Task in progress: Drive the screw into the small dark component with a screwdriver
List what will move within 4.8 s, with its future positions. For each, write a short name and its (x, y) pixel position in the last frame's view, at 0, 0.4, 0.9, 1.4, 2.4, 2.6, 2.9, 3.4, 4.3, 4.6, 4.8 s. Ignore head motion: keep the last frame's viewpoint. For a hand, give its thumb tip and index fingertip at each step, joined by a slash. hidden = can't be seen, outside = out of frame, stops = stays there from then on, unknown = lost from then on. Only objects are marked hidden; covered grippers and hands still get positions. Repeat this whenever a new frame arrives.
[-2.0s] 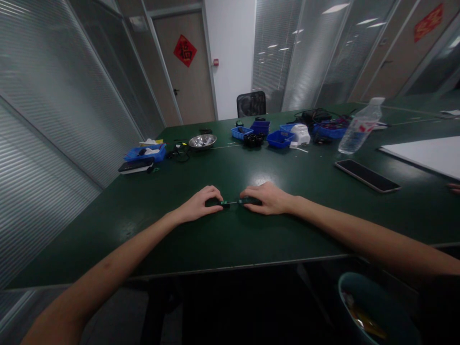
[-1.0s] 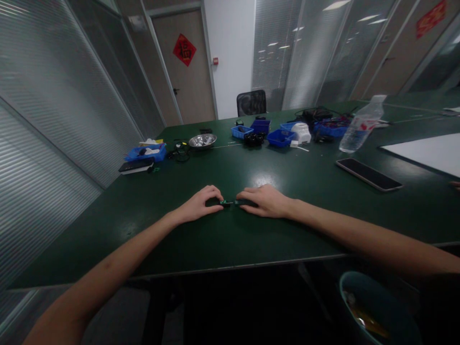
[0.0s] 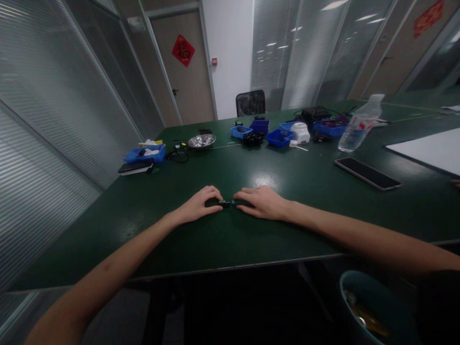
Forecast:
screwdriver with dark handle: (239, 202) (241, 198) (243, 196) stops
small dark component: (218, 203) (219, 203) (219, 202) (219, 202) (199, 190) (166, 182) (128, 185) (124, 187) (117, 190) stops
left hand: (222, 209)/(224, 205) (222, 209)/(223, 205) (222, 209)/(227, 196) (222, 209)/(225, 197) (197, 192)/(203, 189) (166, 183)/(168, 182) (131, 188)/(127, 186) unknown
right hand: (240, 209)/(234, 200) (240, 203)/(237, 195) (241, 201)/(238, 193) (243, 197)/(242, 190) stops

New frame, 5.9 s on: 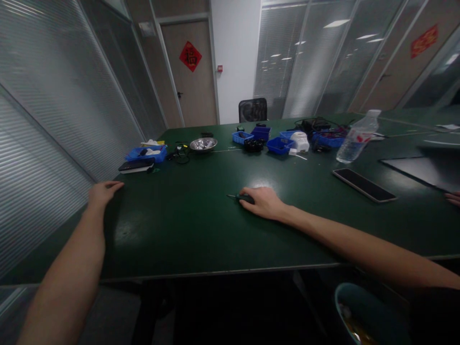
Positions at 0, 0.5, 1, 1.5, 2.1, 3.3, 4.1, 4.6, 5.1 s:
small dark component: hidden hidden hidden hidden hidden (115, 187) (115, 186) (136, 186) (159, 186)

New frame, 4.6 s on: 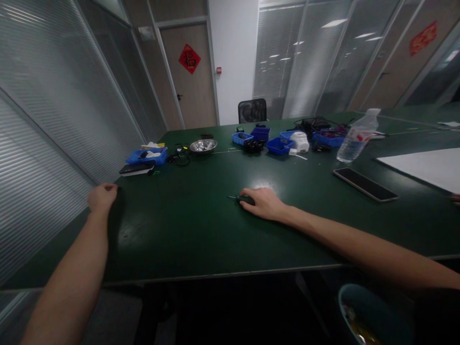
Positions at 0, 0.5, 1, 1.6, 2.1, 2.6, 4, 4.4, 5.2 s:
screwdriver with dark handle: (244, 199) (244, 200) (243, 199) (244, 203) (242, 206) (241, 208) stops
small dark component: (137, 189) (160, 188) (184, 187) (215, 205) stops
left hand: (118, 187)/(115, 189) (131, 186)/(129, 187) (191, 190)/(193, 187) (220, 213)/(222, 206) stops
right hand: (243, 203)/(241, 197) (243, 203)/(241, 197) (242, 204)/(241, 196) (243, 207)/(240, 202) (243, 213)/(238, 206) (242, 214)/(238, 205) (242, 213)/(237, 205) (241, 213)/(236, 206) (239, 214)/(233, 205)

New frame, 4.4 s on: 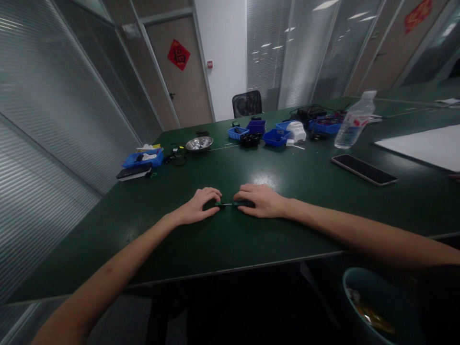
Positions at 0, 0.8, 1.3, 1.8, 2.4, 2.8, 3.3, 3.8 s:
screwdriver with dark handle: (241, 203) (238, 204) (236, 204) (237, 200) (241, 195) (246, 187) stops
right hand: (241, 209)/(236, 202) (239, 209)/(232, 202) (237, 210)/(229, 201) (239, 205)/(233, 197) (240, 200)/(236, 193) (245, 188)/(243, 183) stops

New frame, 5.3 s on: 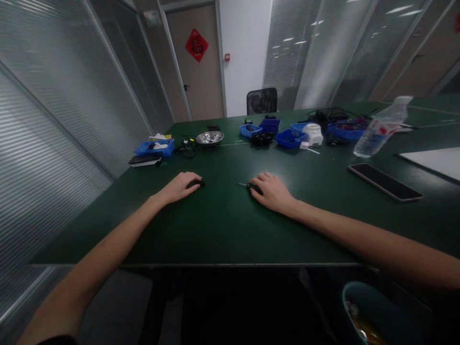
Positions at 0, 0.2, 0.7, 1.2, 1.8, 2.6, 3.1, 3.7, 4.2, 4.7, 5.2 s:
small dark component: (197, 183) (167, 179) (127, 182) stops
left hand: (200, 187)/(203, 182) (169, 182)/(170, 178) (130, 183)/(127, 182) unknown

